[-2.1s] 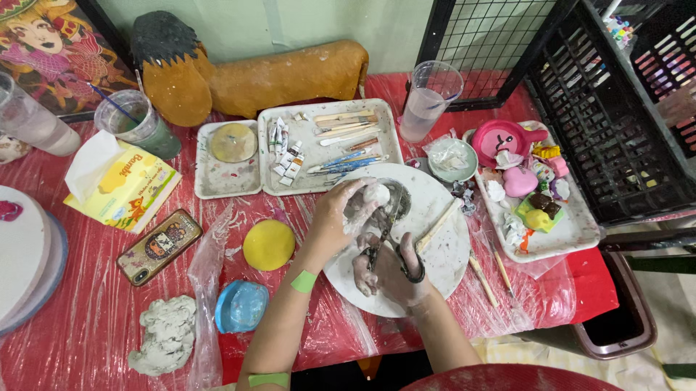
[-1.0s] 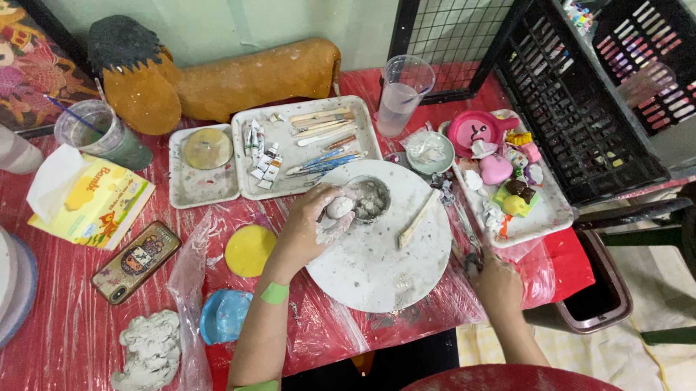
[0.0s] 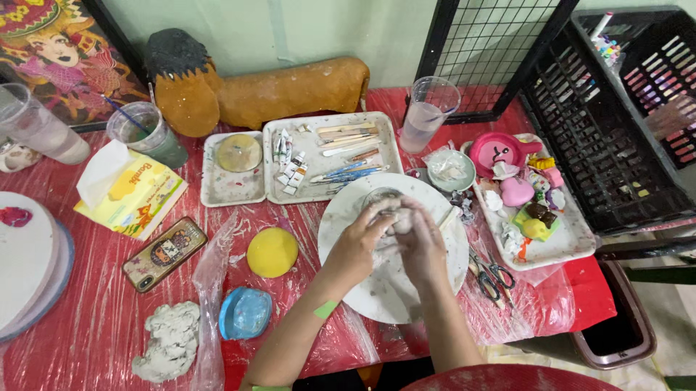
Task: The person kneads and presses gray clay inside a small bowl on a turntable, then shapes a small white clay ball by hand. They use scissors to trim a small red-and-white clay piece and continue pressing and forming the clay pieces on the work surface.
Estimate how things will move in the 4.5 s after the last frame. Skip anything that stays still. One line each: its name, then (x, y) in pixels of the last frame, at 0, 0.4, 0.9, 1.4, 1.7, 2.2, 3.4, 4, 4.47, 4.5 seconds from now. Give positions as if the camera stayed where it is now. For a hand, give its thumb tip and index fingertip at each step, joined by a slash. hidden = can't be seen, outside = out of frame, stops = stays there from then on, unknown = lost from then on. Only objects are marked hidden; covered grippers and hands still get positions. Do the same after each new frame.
small white clay ball: (399, 220) (412, 222) (421, 234) (409, 223) (403, 230) (365, 265) (340, 226) (398, 202) (413, 209) (409, 207)
left hand: (402, 248)/(399, 215) (390, 237)/(387, 211) (392, 224)/(395, 210) (400, 235)/(400, 211) (403, 245)/(403, 215) (366, 288)/(369, 254) (348, 241)/(340, 213) (390, 218)/(391, 195) (394, 221)/(393, 202) (400, 226)/(396, 204)
right hand: (418, 215)/(403, 203) (435, 224)/(422, 215) (446, 216)/(434, 235) (416, 236)/(414, 212) (423, 229)/(420, 228) (426, 231)/(422, 213) (392, 212)/(397, 203) (412, 206)/(398, 192) (449, 191)/(417, 196) (451, 192)/(414, 193)

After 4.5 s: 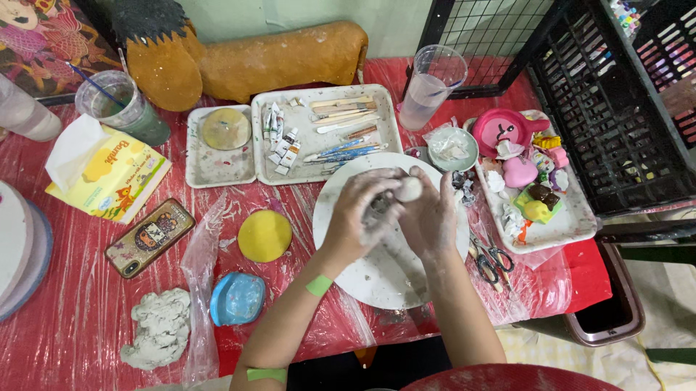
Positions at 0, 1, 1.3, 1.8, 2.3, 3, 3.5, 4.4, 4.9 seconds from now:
small white clay ball: (408, 189) (388, 193) (345, 164) (372, 178) (371, 178) (396, 184) (430, 185) (402, 200) (384, 205)
left hand: (398, 210)/(395, 186) (391, 205)/(389, 179) (347, 178)/(334, 151) (376, 193)/(364, 164) (373, 193)/(363, 164) (388, 199)/(385, 180) (358, 182)/(351, 164) (384, 209)/(393, 170) (377, 209)/(391, 170)
right hand: (452, 173)/(413, 174) (401, 185)/(400, 193) (426, 158)/(428, 178) (417, 178)/(428, 164) (420, 196)/(429, 161) (392, 194)/(393, 170) (425, 177)/(425, 162) (415, 185)/(408, 165) (380, 223)/(386, 190)

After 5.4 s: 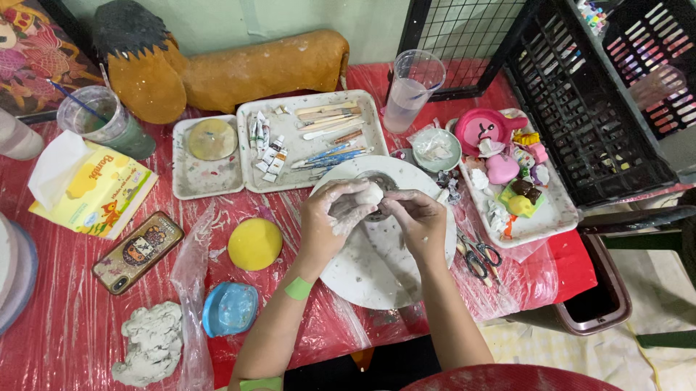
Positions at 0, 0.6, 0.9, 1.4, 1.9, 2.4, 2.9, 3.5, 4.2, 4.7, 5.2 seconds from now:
small white clay ball: (369, 194) (364, 189) (396, 176) (378, 186) stops
left hand: (371, 208)/(365, 186) (369, 200)/(351, 170) (356, 191)/(350, 171) (376, 228)/(350, 161) (380, 225)/(352, 162) (378, 225)/(349, 162) (379, 226)/(356, 165) (376, 222)/(357, 164) (381, 224)/(351, 162) (385, 220)/(357, 161) (384, 220)/(350, 156)
right hand: (388, 201)/(388, 194) (373, 202)/(375, 177) (391, 191)/(405, 165) (383, 193)/(375, 176) (390, 198)/(388, 189) (386, 188)/(385, 177) (391, 193)/(392, 184) (392, 191)/(384, 189) (383, 190)/(381, 184) (386, 186)/(381, 194) (381, 193)/(376, 159)

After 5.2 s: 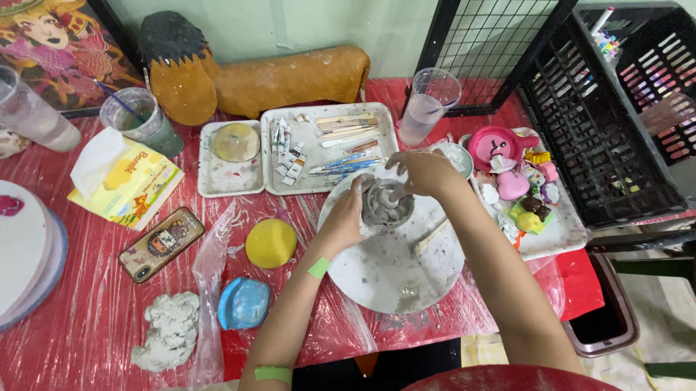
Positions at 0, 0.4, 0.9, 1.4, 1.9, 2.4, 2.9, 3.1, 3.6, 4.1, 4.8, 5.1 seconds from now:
left hand: (394, 228)/(365, 164) (393, 234)/(366, 172) (386, 237)/(363, 172) (380, 230)/(360, 171) (388, 232)/(365, 175) (385, 234)/(363, 171) (390, 234)/(366, 173) (390, 235)/(364, 174) (389, 234)/(363, 171) (392, 233)/(364, 172) (389, 233)/(359, 175) (384, 232)/(362, 172)
right hand: (393, 201)/(389, 168) (402, 190)/(385, 178) (400, 190)/(386, 180) (399, 188)/(391, 172) (390, 201)/(380, 187) (414, 192)/(407, 181) (392, 202)/(400, 181) (398, 199)/(399, 181) (404, 201)/(405, 188) (402, 202)/(403, 188) (400, 201)/(396, 186) (394, 208)/(390, 187)

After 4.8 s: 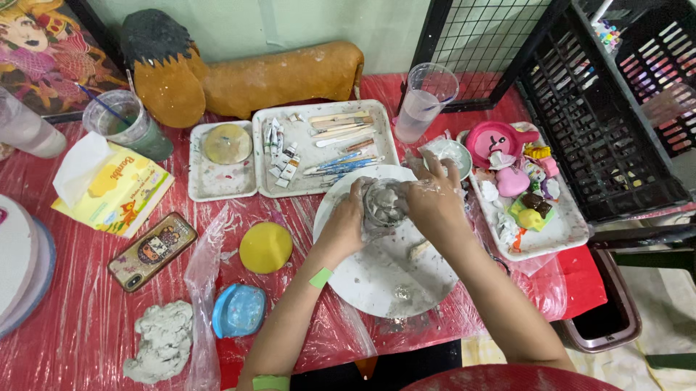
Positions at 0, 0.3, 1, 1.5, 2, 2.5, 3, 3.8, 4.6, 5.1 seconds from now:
right hand: (397, 201)/(393, 185) (392, 208)/(387, 187) (390, 207)/(385, 183) (404, 203)/(406, 193) (403, 204)/(404, 196) (404, 204)/(398, 196) (402, 200)/(392, 187) (403, 206)/(387, 174) (392, 197)/(388, 168) (395, 194)/(389, 178)

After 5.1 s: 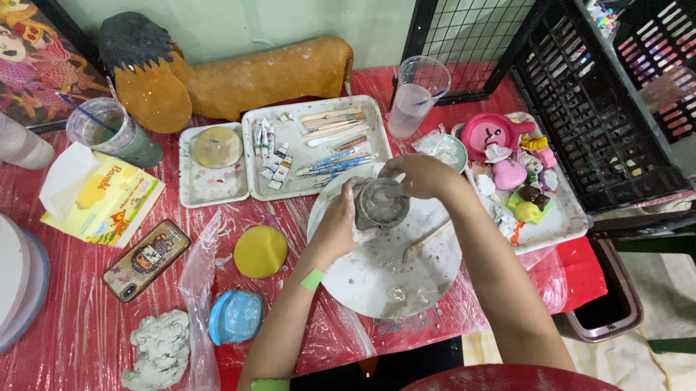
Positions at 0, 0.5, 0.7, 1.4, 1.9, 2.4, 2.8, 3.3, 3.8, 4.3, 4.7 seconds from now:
blue plastic container: (235, 316) (235, 316) (235, 316) (235, 316) (235, 316) (235, 316) (235, 316) (251, 317) (312, 290) (296, 301) (286, 303)
large gray clay lump: (158, 350) (158, 350) (158, 350) (178, 341) (182, 346) (183, 334) (174, 348) (158, 354) stops
wooden sculpting tool: (427, 239) (427, 239) (427, 239) (427, 239) (427, 239) (427, 239) (427, 239) (427, 239) (427, 239) (425, 256) (431, 238)
left hand: (384, 231)/(355, 174) (380, 231)/(354, 173) (384, 231)/(354, 170) (219, 314)/(175, 304) (218, 313)/(156, 319) (218, 305)/(171, 302) (205, 332)/(159, 329) (236, 306)/(231, 286) (293, 276)/(288, 259) (286, 283)/(281, 261) (378, 283)/(335, 233)
right hand: (391, 191)/(384, 175) (402, 188)/(385, 175) (401, 186)/(387, 172) (323, 285)/(316, 273) (164, 326)/(165, 289) (155, 321)/(173, 301) (245, 269)/(238, 249) (262, 279)/(266, 275) (405, 256)/(399, 240) (429, 252)/(429, 238) (435, 240)/(436, 231)

